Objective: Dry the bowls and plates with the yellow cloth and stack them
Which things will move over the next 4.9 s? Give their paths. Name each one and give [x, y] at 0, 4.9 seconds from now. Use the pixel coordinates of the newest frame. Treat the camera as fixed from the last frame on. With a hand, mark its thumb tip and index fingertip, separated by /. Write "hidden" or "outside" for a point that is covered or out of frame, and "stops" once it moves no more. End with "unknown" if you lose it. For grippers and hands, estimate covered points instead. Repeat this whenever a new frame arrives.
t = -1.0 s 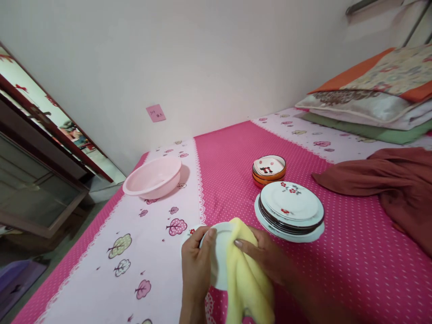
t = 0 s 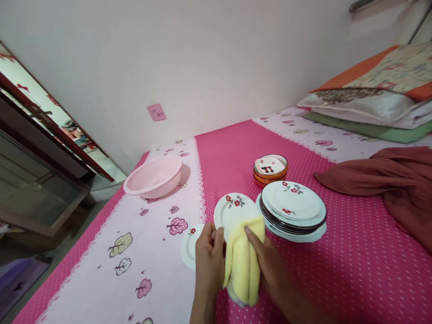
small white floral plate: [236, 221] [293, 198]
left hand: [224, 225]/[223, 239] [235, 234]/[232, 244]
right hand: [244, 225]/[237, 226] [238, 225]/[235, 217]

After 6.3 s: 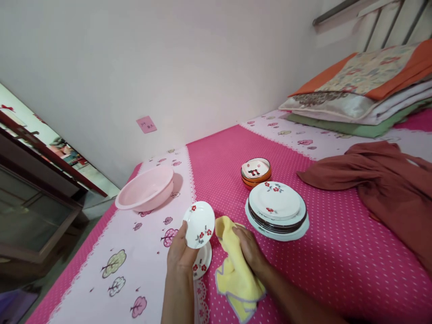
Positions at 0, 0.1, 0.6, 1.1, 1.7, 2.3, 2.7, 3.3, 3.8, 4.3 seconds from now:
yellow cloth: [237, 270] [237, 270] [233, 242] [218, 234] [229, 246] [224, 251] [232, 262] [236, 261] [232, 249] [239, 269]
small white floral plate: [199, 224] [201, 224] [189, 228] [206, 228] [211, 228] [210, 225] [216, 231] [221, 252] [219, 262] [216, 266]
left hand: [185, 221]/[189, 215] [184, 221]/[190, 212] [167, 229]/[177, 216] [189, 221]/[205, 214] [198, 221]/[208, 212] [191, 223]/[209, 232] [209, 221]/[218, 220] [226, 238]/[230, 247] [225, 247]/[226, 255] [223, 244]/[224, 250]
right hand: [236, 226]/[230, 224] [233, 227]/[229, 225] [236, 210]/[237, 215] [207, 241]/[199, 241] [222, 217]/[217, 205] [208, 245]/[203, 254] [222, 218]/[218, 223] [231, 237]/[208, 221] [227, 214]/[214, 203] [220, 247]/[213, 236]

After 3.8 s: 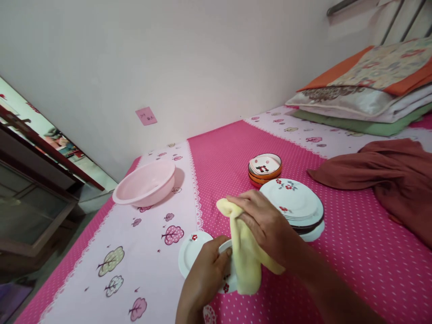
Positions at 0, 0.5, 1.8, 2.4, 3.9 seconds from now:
yellow cloth: [247, 252] [254, 275] [227, 262] [231, 270] [222, 274]
small white floral plate: [230, 265] [228, 270] [205, 227] [208, 240] [205, 217]
left hand: [236, 249]/[237, 257] [235, 245]/[235, 251] [194, 222]/[187, 216] [190, 222]/[195, 230] [188, 222]/[192, 230]
right hand: [240, 212]/[225, 200] [231, 248]/[223, 236] [217, 223]/[213, 234] [216, 228]/[213, 237] [211, 247]/[210, 249]

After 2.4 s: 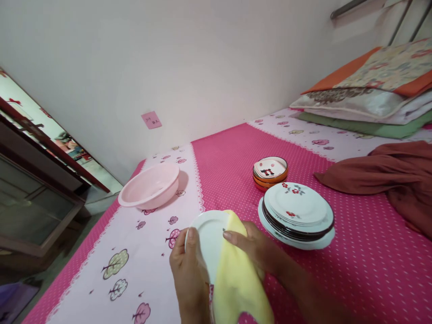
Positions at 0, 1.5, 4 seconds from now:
yellow cloth: [238, 277] [228, 280] [255, 251]
small white floral plate: [213, 245] [211, 220] [300, 202]
left hand: [195, 226]/[200, 234] [193, 226]/[197, 234] [251, 240]/[246, 237]
right hand: [221, 233]/[218, 242] [217, 252]/[215, 254] [229, 257]/[228, 248]

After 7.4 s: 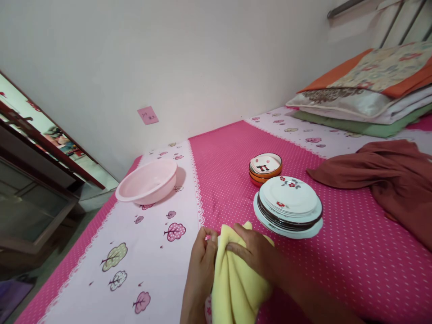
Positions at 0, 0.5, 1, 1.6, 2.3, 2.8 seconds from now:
yellow cloth: [238, 277] [236, 267] [246, 282] [248, 275] [235, 275] [243, 262]
small white floral plate: [218, 250] [218, 237] [222, 267] [223, 249] [217, 231] [220, 232]
left hand: [218, 232]/[218, 241] [195, 229]/[199, 231] [220, 235]/[222, 249] [208, 229]/[207, 243] [198, 226]/[203, 229] [205, 225]/[213, 226]
right hand: [226, 242]/[232, 243] [231, 235]/[228, 230] [232, 249]/[229, 248] [234, 240]/[231, 243] [228, 245]/[222, 246] [242, 227]/[243, 212]

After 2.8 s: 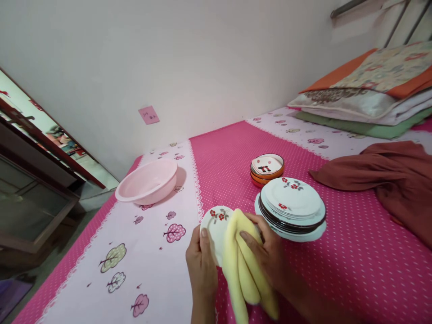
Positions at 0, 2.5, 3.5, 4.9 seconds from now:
yellow cloth: [244, 265] [256, 283] hidden hidden
small white floral plate: [220, 234] [179, 242] [186, 238] [286, 192]
left hand: [205, 226]/[213, 228] [165, 234]/[172, 231] [178, 249]/[182, 240] [265, 184]/[269, 197]
right hand: [243, 229]/[244, 213] [235, 244]/[242, 230] unknown

